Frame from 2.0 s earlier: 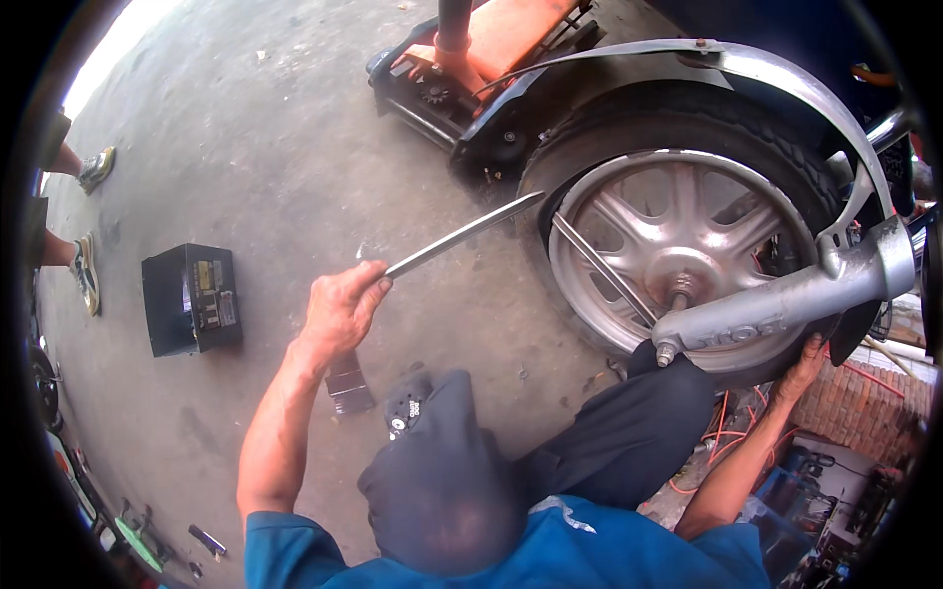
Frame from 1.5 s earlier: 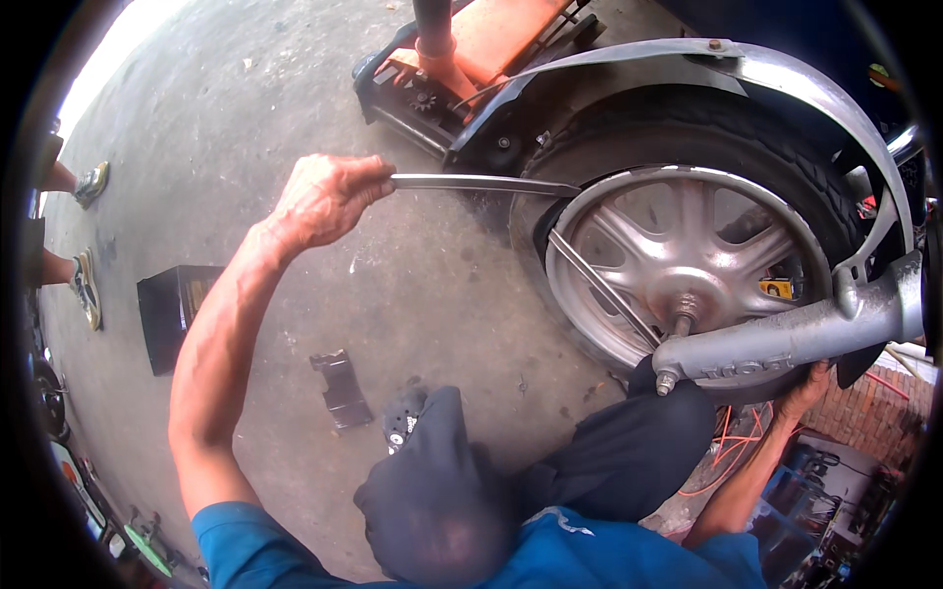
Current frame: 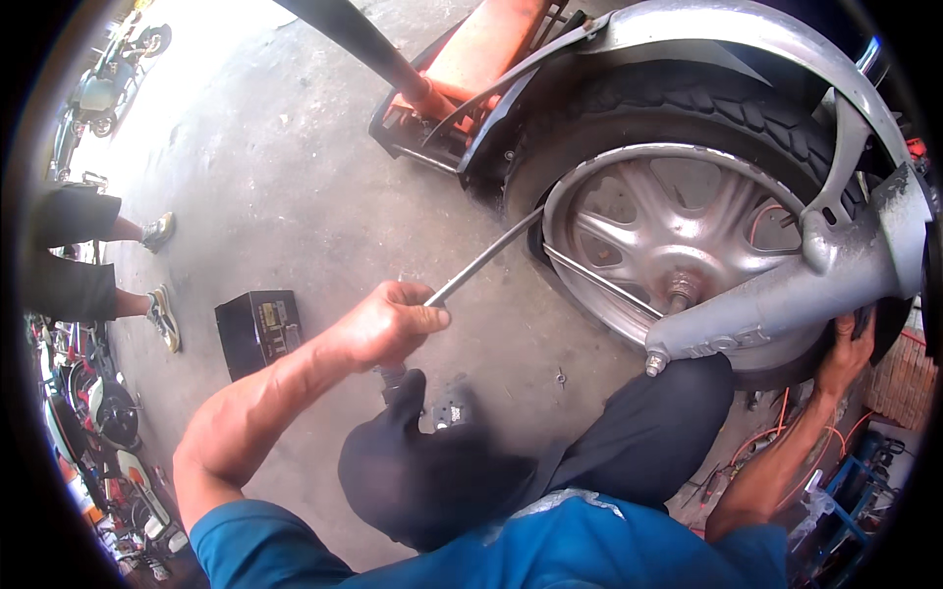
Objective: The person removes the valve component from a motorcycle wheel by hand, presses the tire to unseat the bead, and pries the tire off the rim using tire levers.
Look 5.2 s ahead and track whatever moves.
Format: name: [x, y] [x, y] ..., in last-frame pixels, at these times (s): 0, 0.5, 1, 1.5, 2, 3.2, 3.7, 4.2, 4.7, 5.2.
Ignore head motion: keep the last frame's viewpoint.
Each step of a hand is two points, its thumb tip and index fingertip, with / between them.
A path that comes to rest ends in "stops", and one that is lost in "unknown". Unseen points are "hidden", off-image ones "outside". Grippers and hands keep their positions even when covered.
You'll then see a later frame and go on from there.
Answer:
steel tire lever: [474, 267] [552, 298] [491, 290] [428, 281] [474, 256] [456, 243] [490, 297] [428, 251] [403, 233] [430, 301]
motorcycle wheel with black tire: [681, 265] [684, 256] [684, 242] [687, 257] [700, 260] [687, 259] [688, 263] [714, 265] [689, 256] [702, 256]
left hand: [449, 315]/[438, 326] [604, 379]/[561, 349] [753, 334]/[659, 297] [362, 268]/[420, 275] [429, 298]/[420, 299] [405, 289]/[406, 270] [460, 382]/[484, 371] [758, 298]/[738, 280] [285, 244]/[304, 241] [397, 333]/[387, 337]
right hand: [848, 309]/[862, 285] [832, 297]/[853, 273] [842, 288]/[856, 264] [849, 278]/[867, 250] [848, 306]/[865, 272] [839, 286]/[856, 246] [841, 276]/[861, 236] [838, 273]/[856, 234] [847, 266]/[867, 230] [860, 285]/[871, 254]

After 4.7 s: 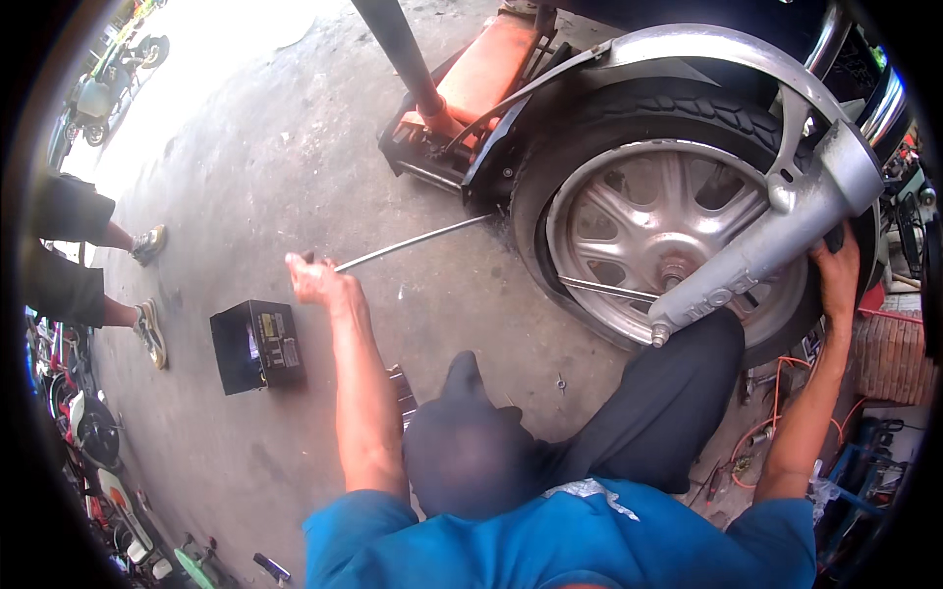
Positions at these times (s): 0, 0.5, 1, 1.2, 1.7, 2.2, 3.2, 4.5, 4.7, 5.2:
steel tire lever: [408, 243] [428, 316] [474, 269] [479, 242] [481, 178] [480, 248] [623, 248] [422, 317] [451, 276] [468, 218]
motorcycle wheel with black tire: [673, 250] [684, 254] [682, 255] [682, 256] [687, 277] [677, 257] [672, 246] [681, 251] [676, 249] [682, 260]
left hand: [294, 248]/[312, 247] [396, 347]/[385, 352] [426, 307]/[419, 307] [428, 275]/[418, 279] [412, 162]/[404, 157] [425, 285]/[418, 277] [728, 357]/[733, 338] [386, 361]/[380, 348] [399, 323]/[397, 308] [401, 241]/[400, 227]
right hand: [814, 234]/[830, 205] [830, 252]/[837, 228] [822, 256]/[835, 229] [826, 259]/[838, 235] [841, 291]/[845, 265] [815, 241]/[827, 217] [820, 255]/[824, 221] [822, 266]/[839, 242] [819, 268]/[834, 237] [820, 277]/[835, 250]

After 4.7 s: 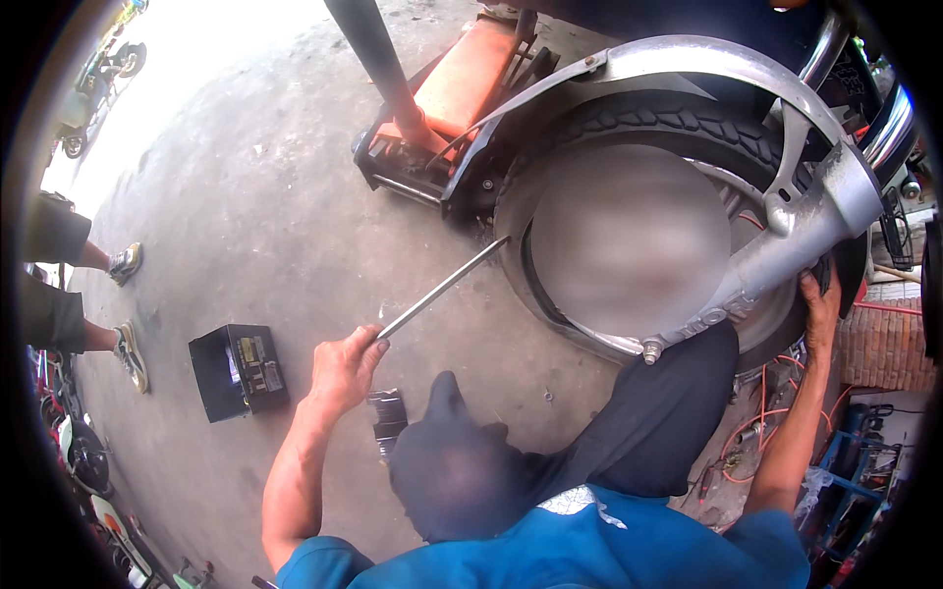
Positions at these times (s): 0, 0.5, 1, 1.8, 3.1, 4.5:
steel tire lever: [432, 296] [447, 236] [447, 203] [451, 198] [552, 325] [361, 339]
steel tire lever: [610, 308] [610, 308] [610, 308] [610, 308] [610, 308] [671, 352]
motorcycle wheel with black tire: [660, 258] [667, 268] [660, 262] [660, 280] [660, 255] [665, 255]
left hand: [380, 346]/[378, 331] [378, 263]/[376, 248] [389, 201]/[380, 196] [410, 190]/[381, 175] [609, 457]/[581, 447] [317, 320]/[305, 349]
right hand: [806, 274]/[820, 241] [807, 282]/[821, 253] [812, 266]/[819, 233] [814, 294]/[822, 263] [800, 258]/[814, 226] [711, 384]/[722, 355]

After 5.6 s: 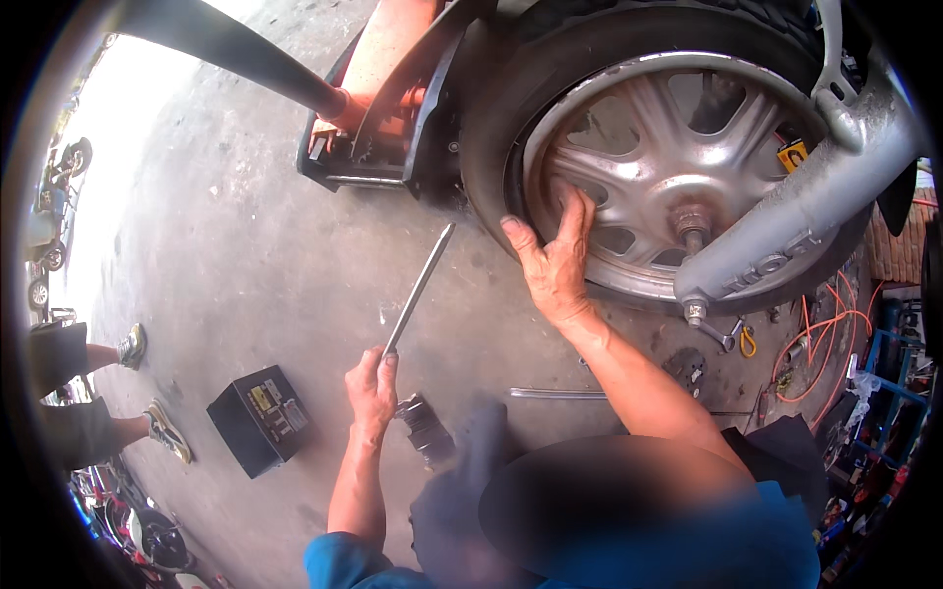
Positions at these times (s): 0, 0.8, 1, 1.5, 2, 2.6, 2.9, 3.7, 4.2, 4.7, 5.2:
steel tire lever: [414, 296] [452, 273] [454, 275] [444, 238] [477, 287] [622, 299] [426, 222] [425, 282] [420, 268] [423, 232] [396, 198]
left hand: [390, 354]/[387, 351] [417, 326]/[411, 329] [413, 321]/[405, 322] [398, 262]/[378, 269] [440, 325]/[417, 326] [686, 382]/[659, 318] [330, 185]/[360, 188] [350, 315]/[379, 302] [294, 299]/[333, 319] [286, 268]/[329, 281] [264, 225]/[311, 243]
right hand: [503, 233]/[553, 185] [526, 215]/[572, 164] [527, 231]/[564, 179] [528, 231]/[568, 182] [542, 246]/[573, 195] [550, 247]/[574, 207] [535, 260]/[567, 202] [512, 236]/[545, 214] [520, 239]/[567, 212] [512, 226]/[557, 214] [498, 206]/[518, 180]

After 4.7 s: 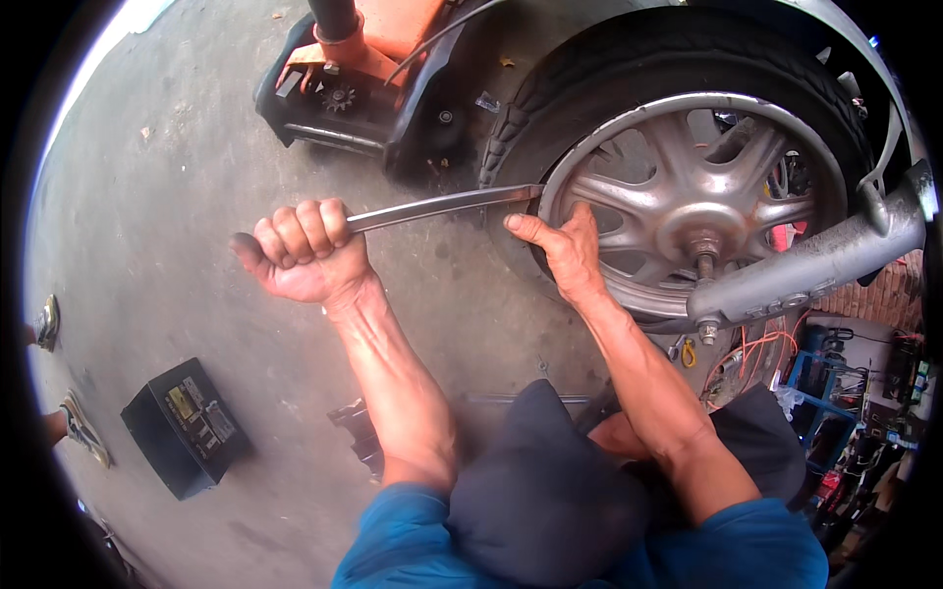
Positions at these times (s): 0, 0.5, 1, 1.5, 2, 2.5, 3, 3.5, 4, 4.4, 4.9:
steel tire lever: [413, 211] [405, 161] [626, 298] [383, 166] [389, 231] [396, 213] [569, 316] [477, 283] [398, 254] [409, 263] [410, 237]
motorcycle wheel with black tire: [698, 215] [693, 217] [693, 208] [679, 205] [692, 208] [695, 209] [692, 206] [682, 202] [693, 206] stops
left hand: [229, 236]/[284, 259] [214, 171]/[273, 204] [698, 411]/[681, 391] [102, 145]/[190, 133] [147, 280]/[273, 282] [231, 213]/[284, 240] [651, 366]/[609, 364] [597, 77]/[583, 114] [239, 253]/[323, 271] [263, 263]/[315, 292] [266, 235]/[322, 269]
right hand: [510, 219]/[547, 212] [510, 195]/[525, 170] [504, 228]/[525, 211] [521, 263]/[577, 222] [514, 209]/[549, 176] [509, 212]/[540, 189] [501, 234]/[548, 213] [518, 266]/[566, 222] [522, 242]/[577, 181] [519, 242]/[565, 188] [512, 230]/[563, 190]

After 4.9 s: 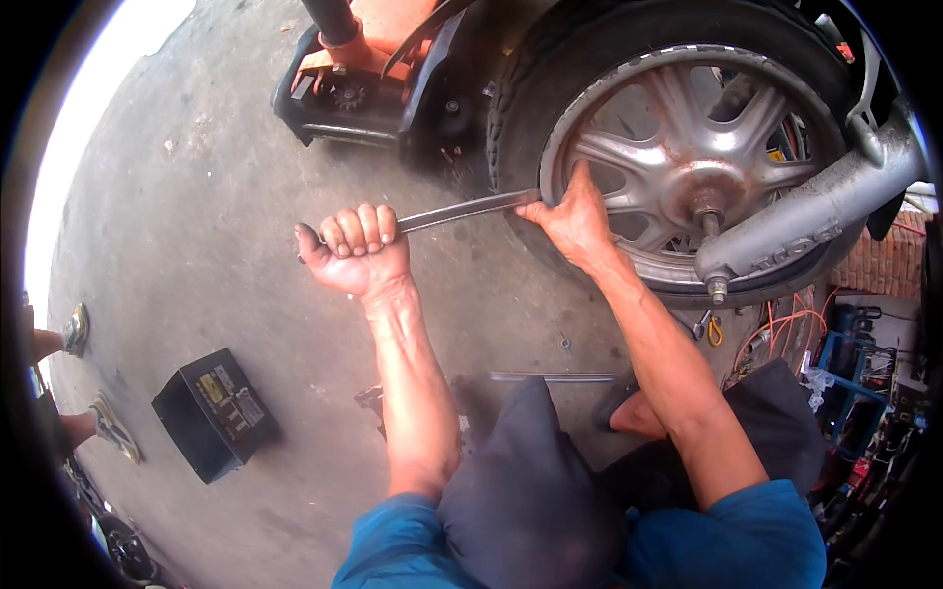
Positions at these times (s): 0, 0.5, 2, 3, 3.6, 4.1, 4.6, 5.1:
steel tire lever: [420, 221] [474, 261] [434, 242] [683, 212] [394, 231] [421, 236] [427, 197] [642, 267]
left hand: [288, 228]/[340, 255] [405, 253]/[453, 288] [364, 275]/[385, 262] [688, 221]/[683, 197] [337, 228]/[367, 224] [398, 249]/[403, 234] [402, 211]/[401, 203] [629, 267]/[633, 259]
right hand: [518, 211]/[565, 170] [527, 209]/[578, 173] [521, 218]/[574, 198] [527, 221]/[581, 190] [527, 201]/[588, 158] [518, 203]/[557, 180] [512, 202]/[559, 189] [522, 223]/[570, 195]

